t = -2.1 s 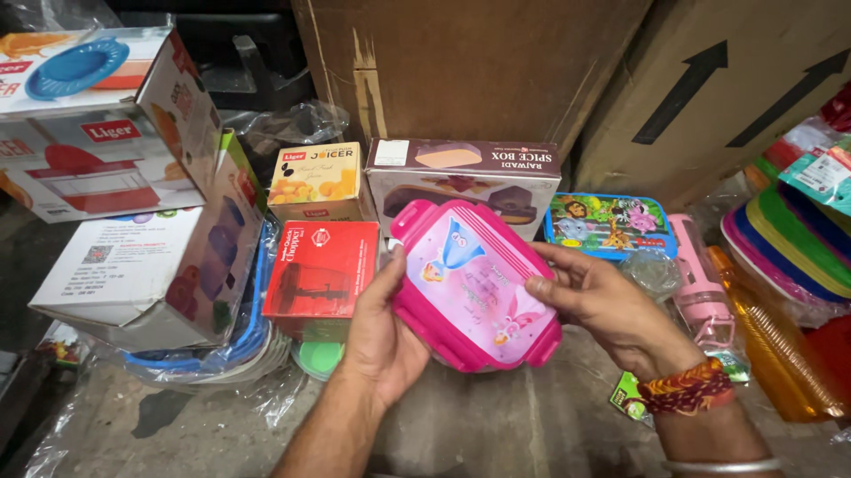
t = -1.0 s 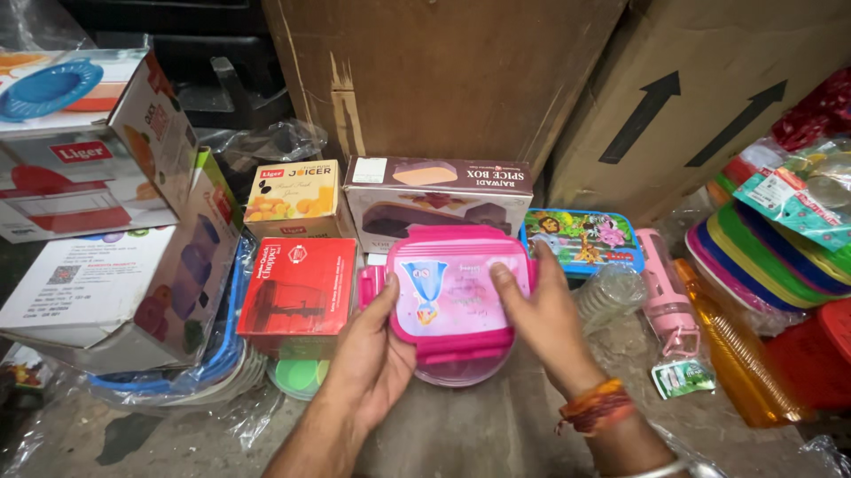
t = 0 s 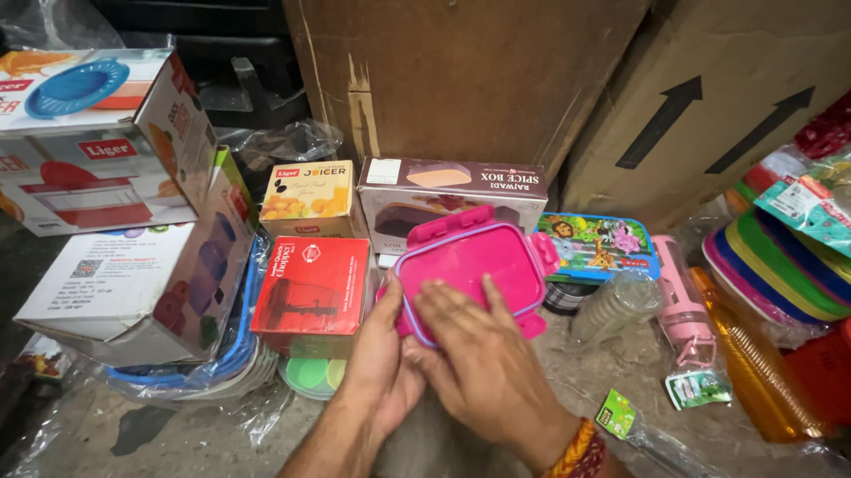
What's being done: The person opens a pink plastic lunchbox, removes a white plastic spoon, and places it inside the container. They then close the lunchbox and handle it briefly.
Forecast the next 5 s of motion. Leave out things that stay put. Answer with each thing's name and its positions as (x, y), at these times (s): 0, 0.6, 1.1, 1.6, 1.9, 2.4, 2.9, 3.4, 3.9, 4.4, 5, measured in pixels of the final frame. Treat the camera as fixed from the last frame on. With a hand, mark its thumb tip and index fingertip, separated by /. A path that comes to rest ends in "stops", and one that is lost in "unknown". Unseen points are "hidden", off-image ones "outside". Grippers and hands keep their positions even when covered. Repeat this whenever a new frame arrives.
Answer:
dark pink lunchbox lid with princess print: (472, 279) (472, 284) (469, 283) (443, 275) (472, 265) (461, 275) (455, 272) (511, 259) (475, 275) (466, 251) (442, 250)
left hand: (391, 274)/(433, 273) (397, 270)/(435, 275) (384, 272)/(421, 267) (374, 253)/(411, 247) (457, 299)/(465, 268) (410, 270)/(430, 260) (417, 267)/(436, 262) (458, 298)/(468, 279) (414, 264)/(423, 248) (419, 269)/(441, 251) (405, 268)/(396, 248)
right hand: (420, 349)/(428, 295) (414, 321)/(449, 265) (418, 343)/(427, 326) (466, 355)/(451, 307) (457, 325)/(451, 284) (431, 378)/(444, 347) (481, 353)/(466, 335) (464, 321)/(463, 302) (496, 314)/(505, 308) (490, 328)/(489, 295) (464, 343)/(474, 309)

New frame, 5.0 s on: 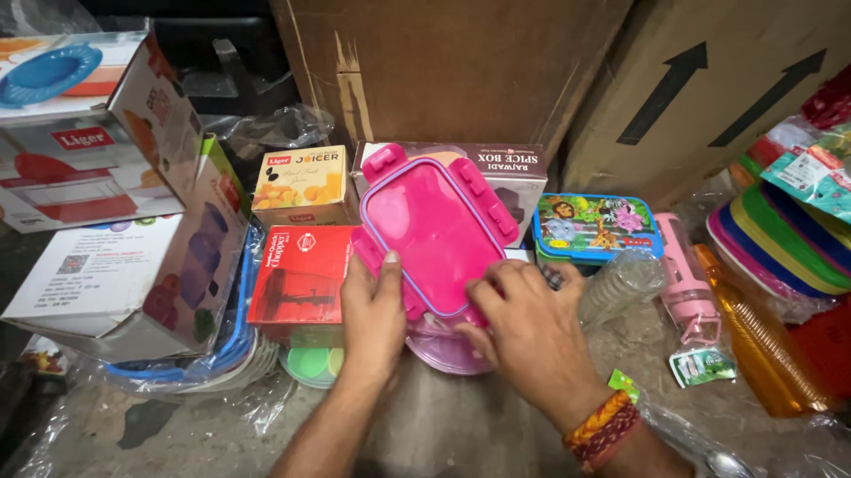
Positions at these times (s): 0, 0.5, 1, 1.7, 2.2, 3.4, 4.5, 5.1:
dark pink lunchbox lid with princess print: (432, 236) (468, 241) (478, 270) (483, 269) (474, 289) (396, 250) (338, 247) (316, 260)
left hand: (395, 256)/(386, 236) (405, 240)/(373, 216) (384, 247)/(421, 235) (403, 262)/(437, 248) (397, 264)/(425, 253) (335, 227)/(298, 195) (364, 253)/(331, 211) (402, 280)/(382, 232)
right hand: (458, 331)/(467, 296) (517, 271)/(514, 242) (529, 251)/(554, 209) (456, 282)/(501, 211) (502, 260)/(530, 212) (482, 259)/(473, 247) (412, 244)/(404, 237) (446, 250)/(446, 232)

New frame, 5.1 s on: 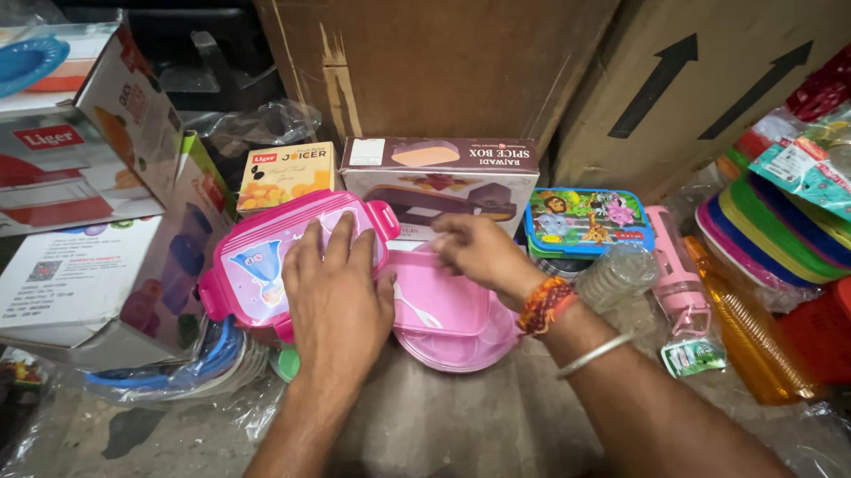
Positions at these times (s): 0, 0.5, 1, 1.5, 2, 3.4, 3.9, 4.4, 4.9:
white plastic spoon: (418, 311) (418, 311) (448, 304) (433, 297) (446, 286) (482, 305) (474, 283) stops
light pink rectangular lunchbox container: (436, 293) (441, 290) (456, 292) stops
left hand: (389, 278)/(366, 229) (398, 266)/(363, 217) (440, 293)/(441, 282) (436, 301)/(439, 300) (436, 297)/(415, 284) (482, 323)/(483, 331) (460, 311)/(460, 324) (465, 315)/(469, 334) (449, 313)/(460, 311)
right hand: (434, 246)/(433, 228) (489, 279)/(492, 254) (480, 283)/(478, 271) (454, 300)/(454, 300) (469, 288)/(465, 281) (485, 253)/(476, 269) (485, 264)/(479, 260) (484, 263)/(475, 266) (496, 262)/(491, 255)

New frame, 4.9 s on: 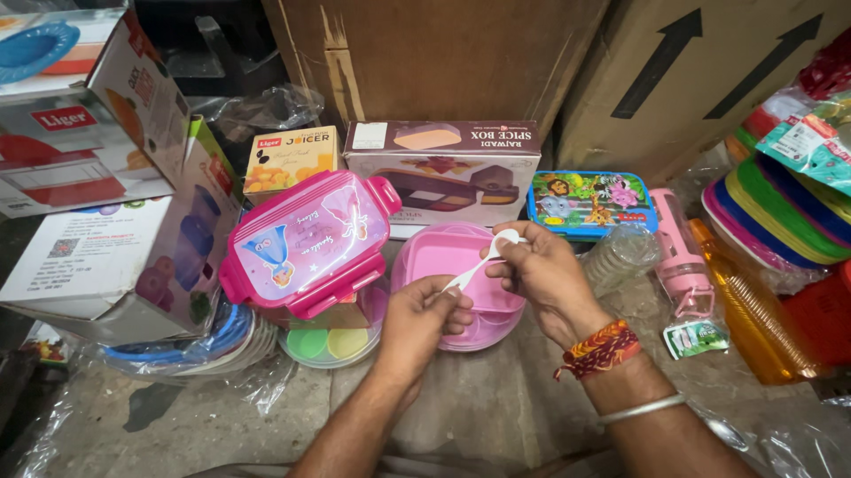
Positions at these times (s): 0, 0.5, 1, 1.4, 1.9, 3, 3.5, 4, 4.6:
white plastic spoon: (480, 263) (482, 263) (482, 260) (486, 265) (474, 251) (480, 247) (469, 281) (468, 269) (465, 278)
left hand: (454, 291)/(465, 290) (457, 295)/(467, 294) (458, 292)/(469, 298) (462, 294)/(470, 297) (458, 287)/(464, 290) (467, 284)/(470, 310) (459, 277)/(469, 284) (439, 270)/(461, 278) (449, 276)/(463, 277)
right hand: (501, 241)/(496, 235) (491, 246)/(482, 248) (469, 274)/(471, 281) (512, 237)/(509, 235) (495, 236)/(481, 224) (478, 246)/(464, 254) (485, 281)/(494, 294) (493, 270)/(504, 264) (493, 276)/(499, 277)

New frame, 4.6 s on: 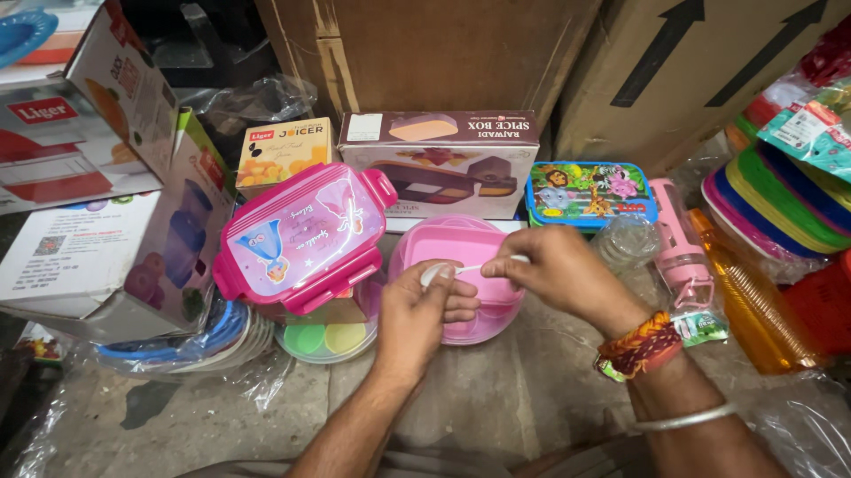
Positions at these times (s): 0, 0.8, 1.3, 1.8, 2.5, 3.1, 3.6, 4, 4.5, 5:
white plastic spoon: (465, 270) (441, 233) (308, 213) (287, 230) stops
light pink rectangular lunchbox container: (460, 264) (460, 264) (460, 265) (463, 262) (470, 276) (502, 272) (504, 273) (476, 282) (466, 272) (466, 267)
left hand: (449, 268)/(463, 269) (410, 266)/(428, 228) (301, 231)/(293, 210) (380, 235)/(376, 219) (431, 267)/(453, 267) (436, 269)/(460, 258) (434, 264)/(457, 255) (416, 262)/(432, 254) (416, 265)/(421, 252) (438, 277)/(419, 260)
right hand: (494, 268)/(499, 269) (497, 231)/(483, 229) (478, 275)/(478, 264) (484, 302)/(483, 300) (468, 357)/(465, 328) (475, 331)/(469, 306) (477, 331)/(463, 306) (504, 320)/(495, 303) (502, 323)/(495, 309) (509, 303)/(506, 310)

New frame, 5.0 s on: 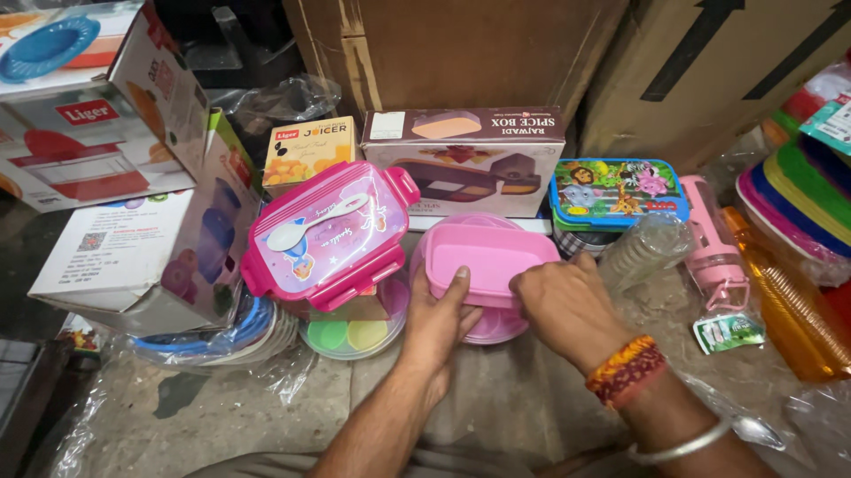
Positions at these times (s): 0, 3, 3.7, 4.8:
light pink rectangular lunchbox container: (491, 264) (505, 344) (505, 344) (478, 268)
right hand: (533, 301)/(531, 309) outside outside (494, 316)/(484, 305)

